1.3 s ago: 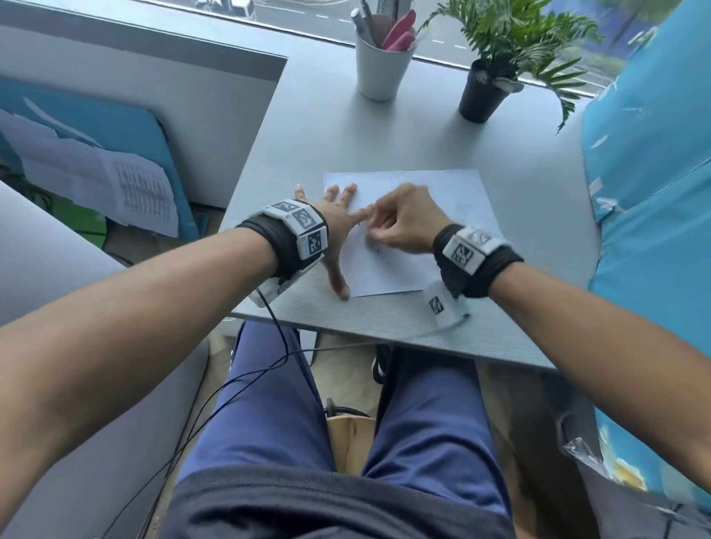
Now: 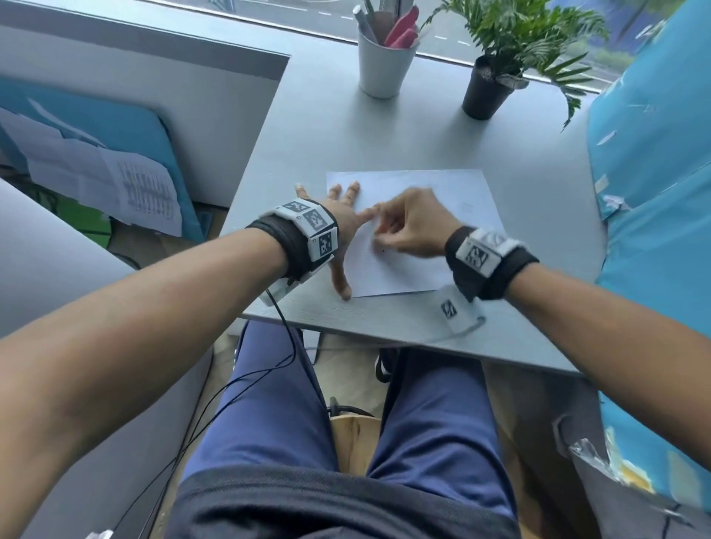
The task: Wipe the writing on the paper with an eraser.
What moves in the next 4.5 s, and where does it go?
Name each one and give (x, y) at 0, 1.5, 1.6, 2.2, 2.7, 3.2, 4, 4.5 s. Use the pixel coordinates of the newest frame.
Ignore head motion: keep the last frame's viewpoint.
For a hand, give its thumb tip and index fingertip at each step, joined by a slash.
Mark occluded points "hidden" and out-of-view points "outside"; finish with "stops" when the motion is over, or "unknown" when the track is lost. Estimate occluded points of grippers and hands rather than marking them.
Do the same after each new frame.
white sheet of paper: (416, 231) (416, 231) (416, 231) (415, 237) (414, 247) stops
small eraser: (378, 241) (444, 228) (444, 228) (438, 237) (416, 221) (407, 233) (415, 220) (400, 241)
left hand: (347, 302)/(380, 201) (400, 298)/(411, 237) (415, 322)/(435, 271) (402, 266)/(408, 198) (389, 296)/(403, 204) stops
right hand: (382, 241)/(383, 243) (450, 231)/(445, 227) (450, 231)/(445, 227) (445, 235)/(438, 236) (419, 220)/(416, 218) (410, 234)/(407, 235) (419, 220)/(420, 219) (408, 242)/(404, 243)

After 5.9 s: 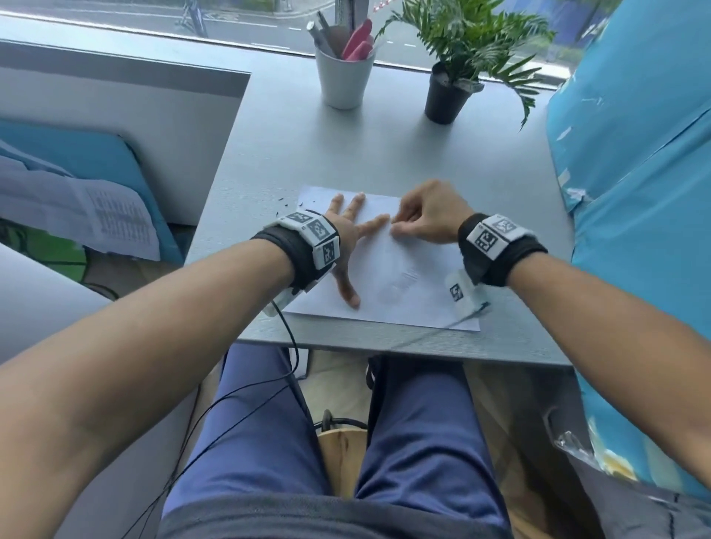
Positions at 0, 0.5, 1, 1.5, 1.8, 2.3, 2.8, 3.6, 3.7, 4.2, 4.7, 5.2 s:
small eraser: (393, 230) (373, 261) (401, 226) (392, 244) (390, 248) (419, 219) (437, 233) (442, 234) (442, 236) (437, 235) (402, 220) (396, 229)
left hand: (354, 311)/(383, 214) (352, 309)/(383, 214) (354, 310)/(385, 212) (353, 308)/(386, 212) (351, 308)/(384, 212) (355, 309)/(387, 211) (411, 315)/(422, 249) (424, 280)/(447, 229) (416, 271)/(443, 232) (399, 271)/(391, 199) (399, 287)/(394, 201) (398, 289)/(393, 201)
right hand: (398, 230)/(400, 229) (383, 262)/(383, 263) (402, 227)/(404, 225) (399, 245)/(400, 242) (395, 250)/(395, 248) (420, 220)/(423, 217) (438, 235)/(439, 234) (440, 234)/(445, 232) (442, 233)/(445, 232) (440, 234)/(437, 231) (406, 220)/(408, 218) (403, 229)/(405, 227)

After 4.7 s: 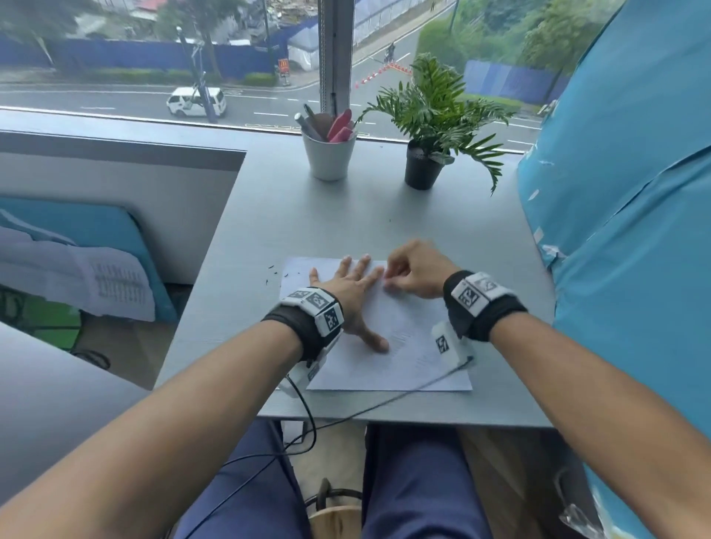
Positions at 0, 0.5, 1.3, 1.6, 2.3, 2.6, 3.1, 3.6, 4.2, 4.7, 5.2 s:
white sheet of paper: (371, 320) (371, 320) (371, 320) (371, 320) (394, 304) (389, 264) (358, 269) (360, 272) stops
small eraser: (387, 283) (381, 292) (380, 282) (389, 271) (383, 275) (381, 277) (377, 279) (370, 281) (367, 307) (378, 301) (410, 282)
left hand: (387, 351)/(378, 264) (386, 352)/(378, 264) (387, 354)/(378, 264) (388, 353)/(378, 263) (389, 323)/(355, 253) (378, 353)/(372, 297) (351, 325)/(369, 277) (346, 331)/(372, 272) (347, 335)/(370, 272) (346, 338)/(371, 271) (358, 329)/(363, 272)
right hand: (390, 283)/(392, 281) (387, 292)/(389, 290) (383, 285)/(390, 283) (386, 272)/(395, 272) (409, 284)/(398, 274) (393, 270)/(368, 258) (376, 280)/(376, 268) (370, 287)/(379, 259) (372, 305)/(373, 279) (380, 301)/(383, 277) (412, 282)/(412, 280)

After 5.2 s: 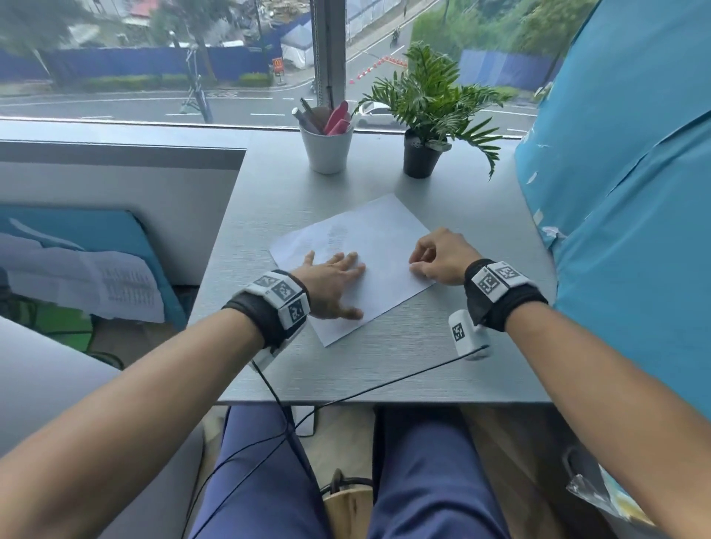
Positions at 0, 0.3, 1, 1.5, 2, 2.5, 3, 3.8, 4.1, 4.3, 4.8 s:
white sheet of paper: (364, 263) (373, 275) (368, 281) stops
small eraser: (412, 268) (423, 280) (342, 292) (343, 312) (348, 269) (349, 258) (346, 276) (344, 260) (336, 297) (337, 275) (335, 299)
left hand: (363, 315)/(366, 261) (341, 333)/(339, 256) (340, 345)/(337, 259) (341, 343)/(337, 257) (341, 344)/(338, 259) (341, 345)/(338, 258) (339, 347)/(337, 258) (339, 346)/(331, 255) stops
right hand: (415, 268)/(414, 266) (425, 280)/(425, 279) (342, 291)/(342, 291) (344, 309)/(345, 311) (347, 271)/(349, 268) (349, 256)/(353, 258) (346, 273)/(349, 275) (344, 259)/(348, 258) (339, 292)/(345, 292) (339, 275)/(342, 275) (339, 296)/(342, 299)

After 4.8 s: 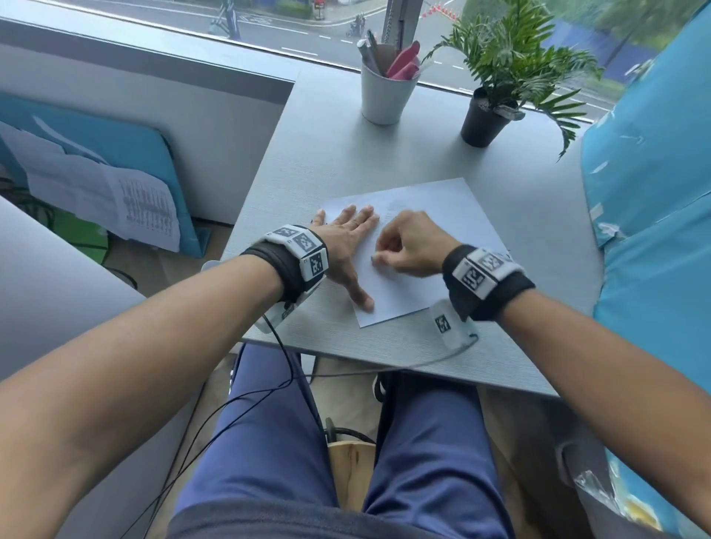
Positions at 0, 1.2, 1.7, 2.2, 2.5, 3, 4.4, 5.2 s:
white sheet of paper: (413, 247) (413, 247) (413, 247) (413, 247) (413, 247) (424, 230) (460, 241) (412, 239)
small eraser: (374, 259) (372, 234) (368, 237) (367, 238) (370, 278) (429, 269) hidden (448, 255)
left hand: (373, 307)/(375, 212) (373, 308)/(365, 205) (373, 308)/(366, 205) (374, 309)/(365, 204) (375, 307)/(365, 205) (404, 304)/(391, 222) (437, 327)/(430, 278) (405, 298)/(426, 245)
right hand: (379, 257)/(381, 260) (375, 232)/(378, 232) (370, 234)/(375, 237) (369, 237)/(372, 239) (371, 277)/(376, 279) (431, 263)/(435, 262) (443, 258)/(460, 239) (448, 253)/(449, 254)

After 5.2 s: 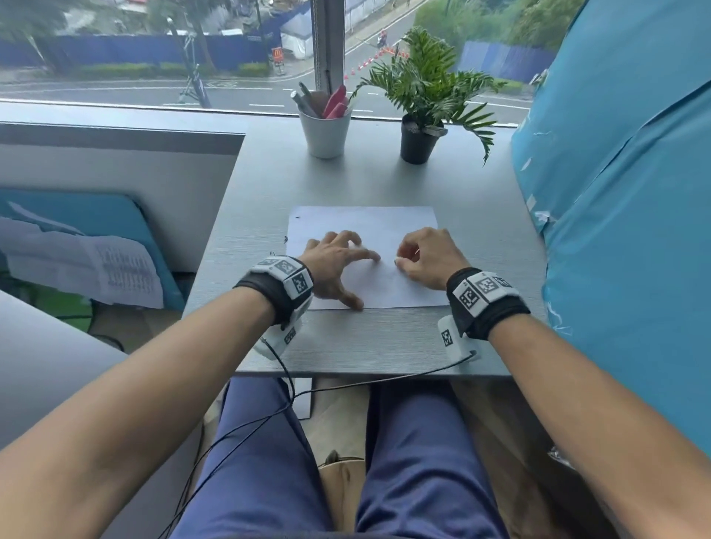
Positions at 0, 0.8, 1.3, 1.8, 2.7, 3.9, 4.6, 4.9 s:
small eraser: (399, 262) (368, 286) (369, 281) (391, 247) (374, 285) (390, 252) (388, 261) (398, 247)
left hand: (365, 309)/(379, 257) (358, 318)/(387, 240) stops
right hand: (398, 260)/(400, 261) (368, 285)/(373, 289) (373, 279)/(378, 284) (392, 244)/(399, 251) (377, 283)/(381, 286) (393, 251)/(395, 253) (388, 261)/(391, 262) (399, 248)/(403, 248)

